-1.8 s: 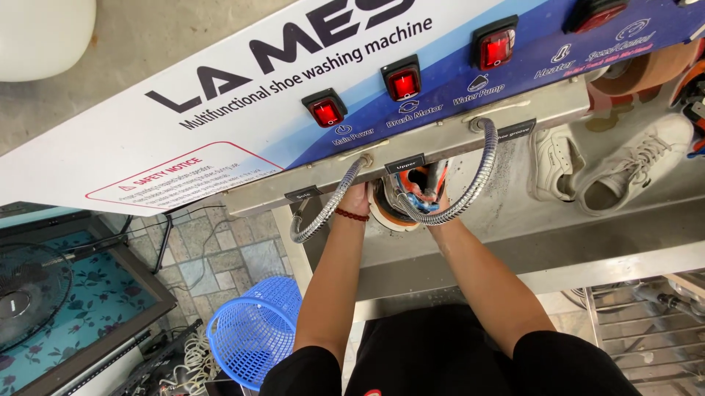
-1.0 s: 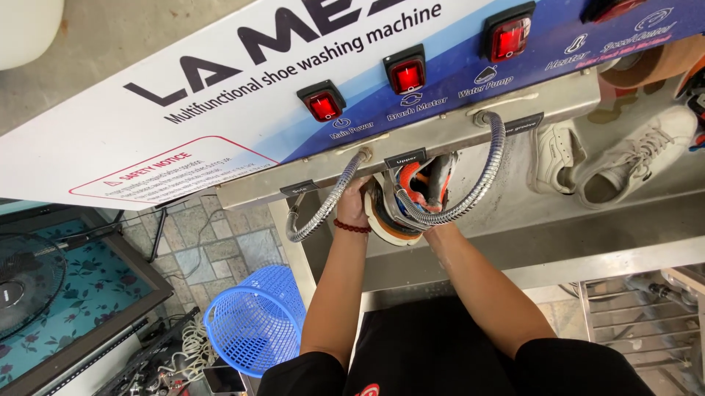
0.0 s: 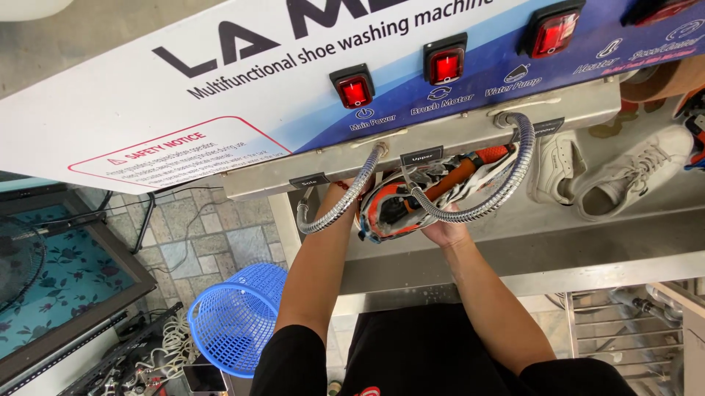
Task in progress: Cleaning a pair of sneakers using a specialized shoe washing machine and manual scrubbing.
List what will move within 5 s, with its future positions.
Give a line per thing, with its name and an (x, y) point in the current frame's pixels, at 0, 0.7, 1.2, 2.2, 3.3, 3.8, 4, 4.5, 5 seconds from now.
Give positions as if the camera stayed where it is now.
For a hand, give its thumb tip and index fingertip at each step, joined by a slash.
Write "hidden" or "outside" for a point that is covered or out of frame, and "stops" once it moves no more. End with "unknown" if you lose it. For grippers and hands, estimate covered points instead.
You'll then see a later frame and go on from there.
orange, blue and gray chunky sneaker: (432, 194) (424, 191) (404, 188) (422, 182) (402, 196) (391, 205) (380, 206) (382, 187) (379, 177)
left hand: (365, 143)/(375, 137) (381, 169)/(386, 157) (364, 165)/(363, 151) (328, 153)/(353, 134) (365, 175)/(370, 157) (366, 183)/(371, 185) (341, 190)/(357, 184) (361, 189)/(361, 190) (365, 188)/(362, 179)
right hand: (444, 190)/(424, 181) (445, 188)/(413, 184) (437, 162)/(409, 160) (494, 204)/(466, 199) (420, 188)/(399, 184) (410, 211)/(401, 201) (397, 211)/(389, 201) (440, 206)/(447, 191) outside

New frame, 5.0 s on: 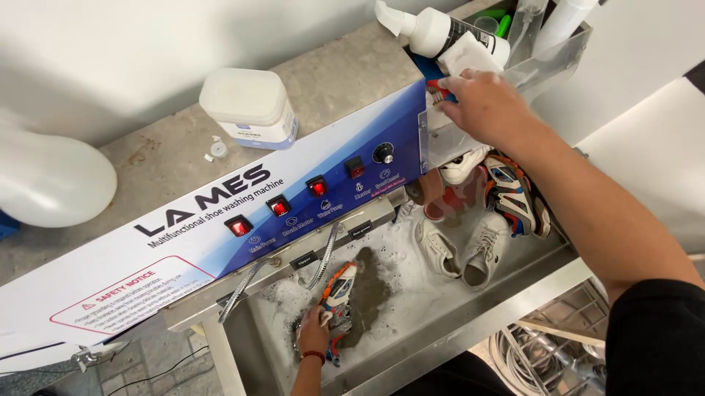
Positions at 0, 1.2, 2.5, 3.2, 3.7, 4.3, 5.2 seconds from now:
orange, blue and gray chunky sneaker: (336, 305) (322, 321) (370, 319) (373, 307) (369, 306) (367, 306) (354, 321)
white rectangular sponge: (468, 57) hidden (332, 338) (335, 326) (337, 318) (334, 310) (369, 339)
left hand: (326, 318)/(322, 311) (305, 322)/(299, 322) (345, 340)/(351, 338) (348, 328)/(355, 328) (338, 327)/(347, 326) (331, 324)/(340, 324) (321, 330)/(329, 330)

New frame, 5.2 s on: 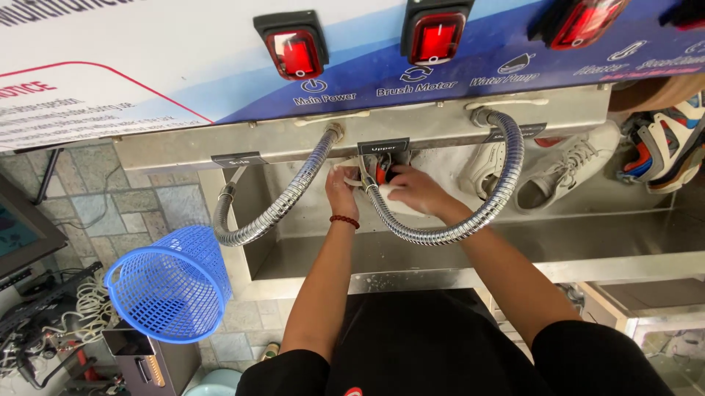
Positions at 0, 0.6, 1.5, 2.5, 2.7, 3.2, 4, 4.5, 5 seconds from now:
orange, blue and gray chunky sneaker: (380, 171) (387, 166) (351, 188) (377, 249) (408, 258) (418, 215) (409, 255) (344, 249) (367, 271)
white rectangular sponge: (394, 200) (384, 215) (376, 235) (491, 234) (484, 231) (464, 227) (475, 236) (456, 239) (379, 267)
left hand: (338, 166)/(348, 170) (355, 173)/(353, 162) (362, 223)/(298, 184) (383, 257)/(397, 256) (413, 263)/(455, 262) (456, 237)/(492, 237) (431, 252)/(462, 245) (310, 262)/(269, 251) (329, 287)/(316, 275)
right hand: (393, 194)/(394, 186) (380, 202)/(376, 201) (383, 221)/(365, 216) (494, 230)/(493, 218) (488, 226)/(485, 214) (477, 213)/(472, 198) (483, 227)/(474, 211) (450, 235)/(453, 214) (370, 283)/(367, 253)

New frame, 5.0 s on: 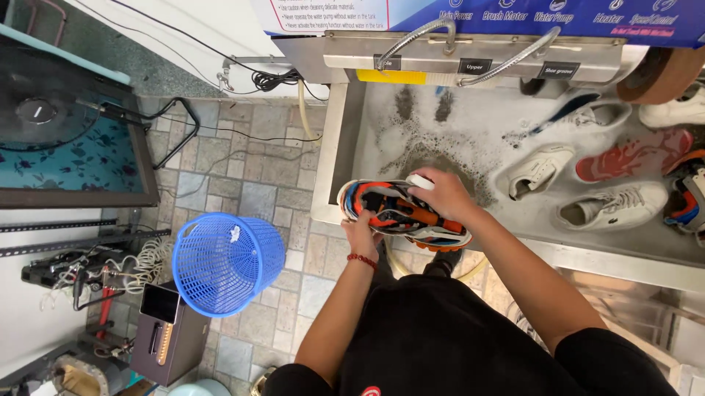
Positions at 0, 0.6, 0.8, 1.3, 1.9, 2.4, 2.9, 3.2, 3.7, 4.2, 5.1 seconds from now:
orange, blue and gray chunky sneaker: (403, 213) (406, 217) (407, 217) (414, 226) (412, 230) (417, 233) (415, 235) (417, 229) (420, 227) (422, 227) (421, 238)
white rectangular sponge: (422, 183) (422, 179) (435, 170) (401, 177) (388, 184) (379, 192) (379, 189) (383, 181) (408, 161) (443, 159) (398, 176)
left hand: (371, 210)/(358, 212) (400, 188)/(398, 183) (403, 181)/(403, 190) (405, 182)/(408, 188) (403, 184)/(410, 188) (402, 185)/(411, 187) (399, 187)/(409, 189) (401, 180)/(411, 183) (404, 183)/(414, 185) (412, 184)/(410, 198) (399, 183)/(409, 188)
right hand: (412, 192)/(415, 172) (412, 185)/(415, 176) (423, 179)/(427, 173) (401, 188)/(394, 173) (397, 190)/(384, 183) (389, 191)/(379, 187) (385, 191)/(375, 188) (394, 183)/(379, 175) (413, 166)/(412, 152) (453, 146)/(443, 145) (409, 182)/(397, 172)

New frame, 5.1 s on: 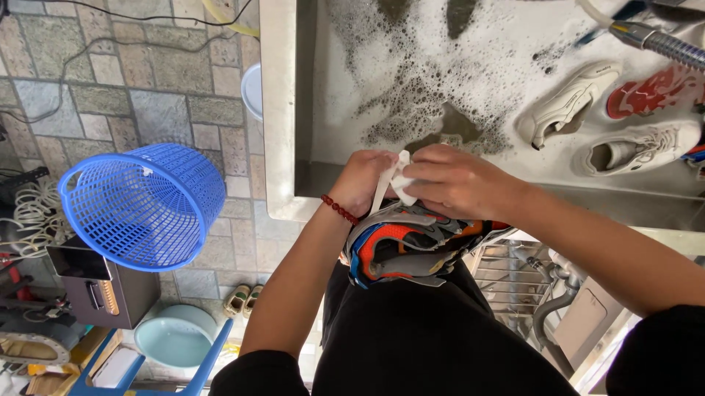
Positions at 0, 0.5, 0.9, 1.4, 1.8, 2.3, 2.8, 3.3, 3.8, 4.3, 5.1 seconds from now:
white rectangular sponge: (405, 185) (408, 182) (407, 187) (423, 189) (412, 199) (396, 211) (393, 215) (401, 206) (413, 201) (421, 205) (426, 168)
left hand: (391, 159)/(404, 163) (392, 156)/(403, 163) (399, 158)/(408, 166) (409, 217)/(397, 192) (416, 230)/(401, 176) (412, 238)/(400, 177) (415, 236)/(402, 173) (413, 235)/(402, 173) (413, 235)/(407, 172) (415, 233)/(406, 172) (400, 182)/(401, 158)
right hand: (421, 192)/(406, 182) (428, 202)/(414, 192) (429, 204)/(417, 191) (432, 197)/(418, 187) (420, 206)/(412, 203) (412, 217)/(405, 208) (414, 212)/(405, 205) (415, 212)/(407, 205) (425, 208)/(414, 202) (430, 202)/(423, 195) (422, 178)/(424, 159)

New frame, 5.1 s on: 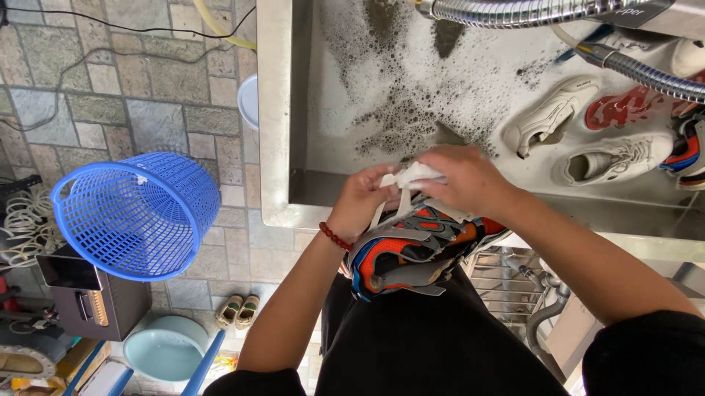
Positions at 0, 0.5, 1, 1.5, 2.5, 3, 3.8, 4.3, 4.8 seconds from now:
white rectangular sponge: (419, 175) (404, 183) (405, 187) (406, 192) (412, 171) (378, 217) (385, 186) (483, 175) (514, 192)
left hand: (394, 188)/(395, 165) (388, 179)/(401, 177) (391, 177)/(405, 175) (391, 177)/(405, 176) (390, 178)/(407, 181) (391, 185)/(403, 186) (394, 172)/(406, 177) (405, 254)/(413, 219) (426, 220)/(441, 194)
right hand: (415, 185)/(417, 166) (412, 192)/(403, 183) (420, 195)/(407, 192) (413, 196)/(404, 196) (416, 180)/(415, 173) (388, 221)/(377, 216) (394, 210)/(385, 201) (481, 179)/(485, 169) (520, 173)/(513, 170)

